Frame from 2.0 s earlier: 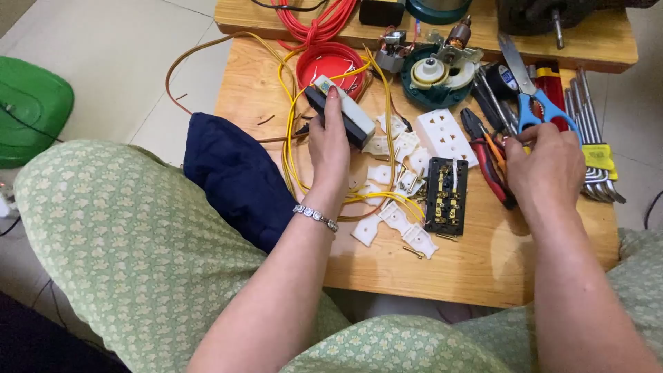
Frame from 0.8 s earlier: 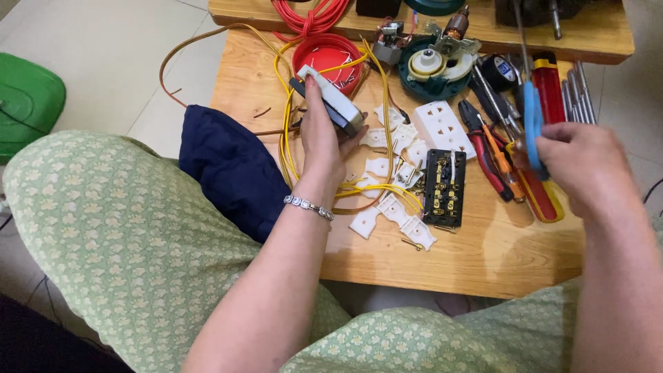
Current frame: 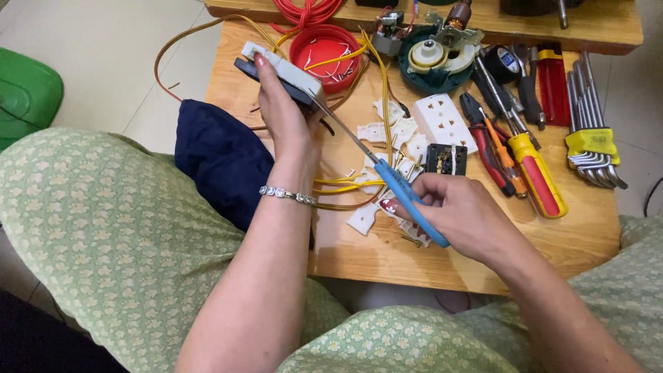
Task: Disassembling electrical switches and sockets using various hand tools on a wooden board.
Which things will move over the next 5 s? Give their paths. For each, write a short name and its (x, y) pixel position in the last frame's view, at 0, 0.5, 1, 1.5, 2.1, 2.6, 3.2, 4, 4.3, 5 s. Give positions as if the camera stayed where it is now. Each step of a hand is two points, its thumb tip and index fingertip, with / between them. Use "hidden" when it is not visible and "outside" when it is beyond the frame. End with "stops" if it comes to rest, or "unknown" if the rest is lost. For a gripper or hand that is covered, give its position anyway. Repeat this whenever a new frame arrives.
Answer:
dirty white socket block with black back: (284, 76) (280, 69) (295, 66) (286, 73) (286, 78) (297, 72) (295, 75) (298, 83) (306, 77) (299, 79)
blue-handled scissors: (381, 168) (381, 173) (387, 171) (374, 169) (379, 165) (394, 153) (386, 159) (420, 158) (415, 158) (403, 164)
left hand: (256, 63)/(288, 64) (266, 57)/(269, 50) (308, 63)/(283, 58) (296, 61)/(267, 77) (284, 61)/(270, 86) (293, 56)/(285, 78) (293, 62)/(278, 84) (269, 63)/(301, 71) (271, 60)/(310, 65) (262, 68)/(303, 65)
right hand: (393, 211)/(411, 220) (395, 212)/(407, 224) (398, 207)/(409, 225) (373, 206)/(399, 231) (379, 193)/(390, 219) (401, 197)/(438, 223) (391, 192)/(402, 216) (439, 194)/(455, 213) (429, 198)/(454, 218) (420, 202)/(447, 215)

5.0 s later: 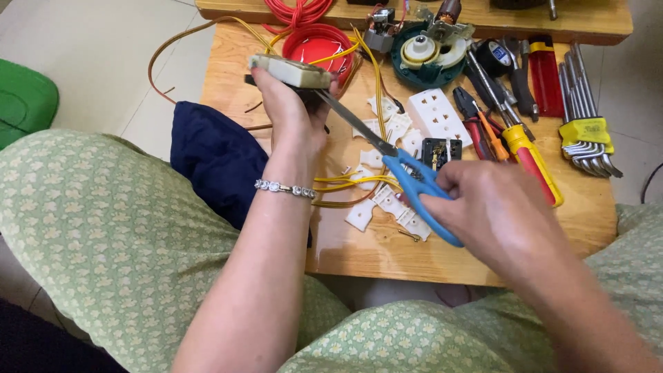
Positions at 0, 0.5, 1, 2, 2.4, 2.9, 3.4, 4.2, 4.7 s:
dirty white socket block with black back: (291, 77) (291, 69) (302, 76) (339, 89) (347, 110) (351, 121) (357, 119) (355, 116) (362, 117)
blue-handled scissors: (396, 161) (399, 157) (398, 167) (449, 195) (441, 216) (438, 231) (442, 232) (425, 235) (432, 240)
left hand: (254, 66)/(295, 63) (257, 60)/(301, 57) (264, 60)/(311, 66) (309, 78)/(350, 70) (320, 104)/(356, 100) (328, 114)/(361, 116) (331, 111)/(365, 113) (338, 109)/(367, 117) (344, 106)/(372, 108)
right hand: (413, 199)/(441, 211) (430, 204)/(448, 200) (425, 209)/(434, 215) (479, 232)/(490, 241) (437, 246)/(477, 270) (429, 262)/(464, 295) (432, 265)/(466, 295) (408, 267)/(434, 296) (418, 268)/(448, 302)

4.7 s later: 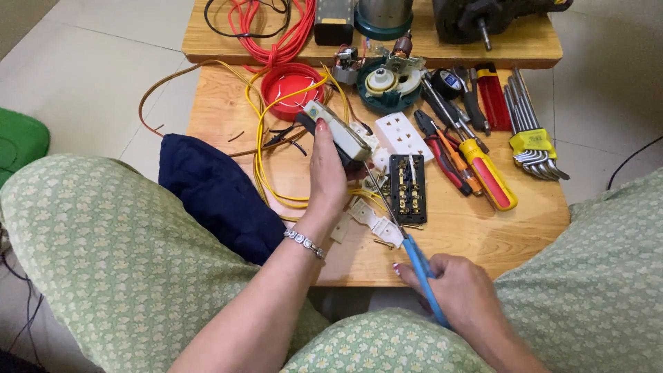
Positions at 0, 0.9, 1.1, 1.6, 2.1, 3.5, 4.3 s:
dirty white socket block with black back: (336, 134) (314, 119) (305, 115) (316, 119) (322, 120) (339, 129) (326, 117)
blue-handled scissors: (408, 242) (399, 208) (394, 213) (396, 212) (399, 215) (406, 221) (393, 225)
left hand: (318, 125)/(345, 126) (281, 116)/(316, 106) (274, 116)/(309, 104) (287, 115)/(317, 107) (294, 116)/(328, 111) (313, 109)/(347, 118) (311, 109)/(328, 118)
right hand: (397, 270)/(427, 300) (393, 245)/(415, 247) (388, 254)/(417, 253) (392, 249)/(426, 249) (406, 250)/(432, 258) (419, 258)/(440, 263) (395, 260)/(426, 279)

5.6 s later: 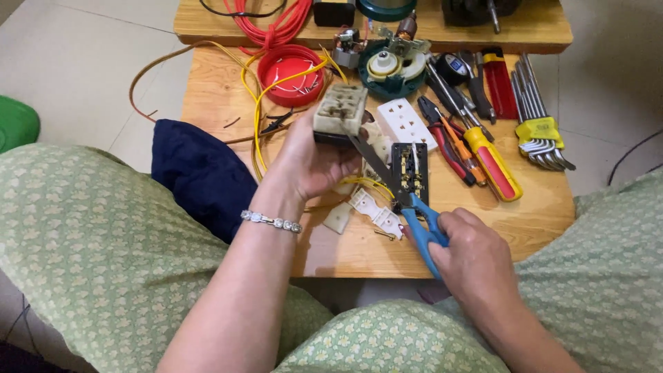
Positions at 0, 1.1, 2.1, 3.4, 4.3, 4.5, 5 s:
dirty white socket block with black back: (340, 113) (320, 112) (305, 118) (316, 124) (318, 123) (320, 122) (345, 127)
blue-handled scissors: (408, 205) (400, 217) (392, 199) (394, 176) (426, 181) (422, 174) (441, 146)
left hand: (326, 100)/(354, 112) (289, 87)/(320, 89) (273, 111)/(310, 98) (280, 120)/(317, 113) (283, 117)/(321, 106) (287, 115)/(322, 106) (314, 109)/(350, 107)
right hand: (417, 236)/(441, 241) (402, 247)/(435, 266) (410, 241)/(430, 219) (358, 164)/(362, 145) (425, 97)/(394, 95) (443, 86)/(409, 81) (493, 83)/(476, 69)

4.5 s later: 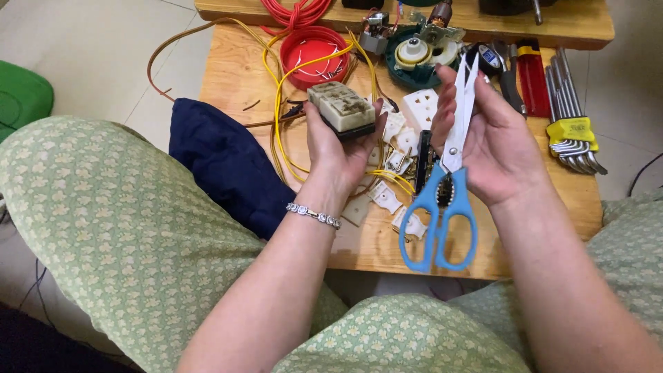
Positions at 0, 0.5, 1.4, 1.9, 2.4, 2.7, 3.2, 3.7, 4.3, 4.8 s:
dirty white socket block with black back: (342, 110) (369, 116) (347, 103) (345, 106) (335, 100) (360, 108) (339, 126) stops
blue-handled scissors: (450, 168) (469, 140) (472, 126) (457, 130) (444, 108) (467, 106) (477, 99) (475, 94) (473, 82) (480, 76)
left hand: (308, 101)/(344, 93) (338, 95)/(373, 96) (310, 93)/(354, 84) (301, 101)/(348, 90) (295, 84)/(333, 80) (381, 113)/(343, 86) (414, 125)/(419, 123) (409, 119)/(410, 127) (404, 110)/(421, 118) (407, 105)/(426, 116)
right hand: (481, 77)/(443, 70) (531, 77)/(513, 60) (556, 90)/(547, 78) (523, 97)/(512, 88) (426, 114)/(426, 104) (443, 105)/(452, 99) (459, 99)/(468, 94) (469, 79)/(462, 105) (446, 103)/(454, 72) (453, 106)/(465, 62)

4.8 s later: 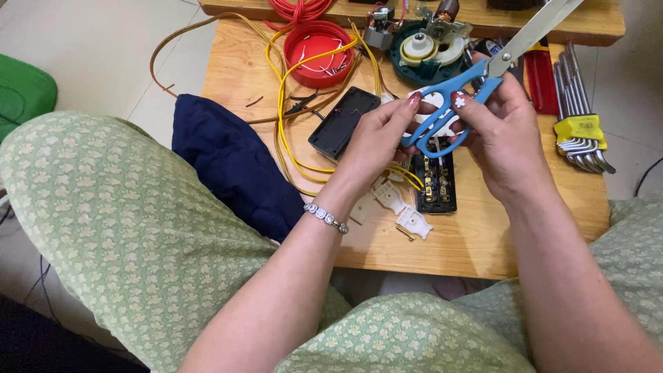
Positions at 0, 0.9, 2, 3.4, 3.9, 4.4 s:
dirty white socket block with black back: (343, 122) (355, 111) (347, 96) (364, 87) (385, 88) (320, 76)
blue-handled scissors: (489, 70) (549, 105) (549, 131) stops
red and black pliers: hidden hidden (474, 125) (482, 57) (474, 76) (400, 113)
left hand: (413, 101)/(432, 113) (372, 146)/(336, 89) (314, 85)/(354, 84) (331, 72)/(382, 70) (353, 68)/(413, 72) (283, 67)/(321, 61)
right hand: (459, 103)/(473, 57) (564, 123)/(577, 109) (469, 156)/(485, 156) (515, 88)/(488, 112) (474, 122)/(465, 113) (404, 155)/(420, 166)

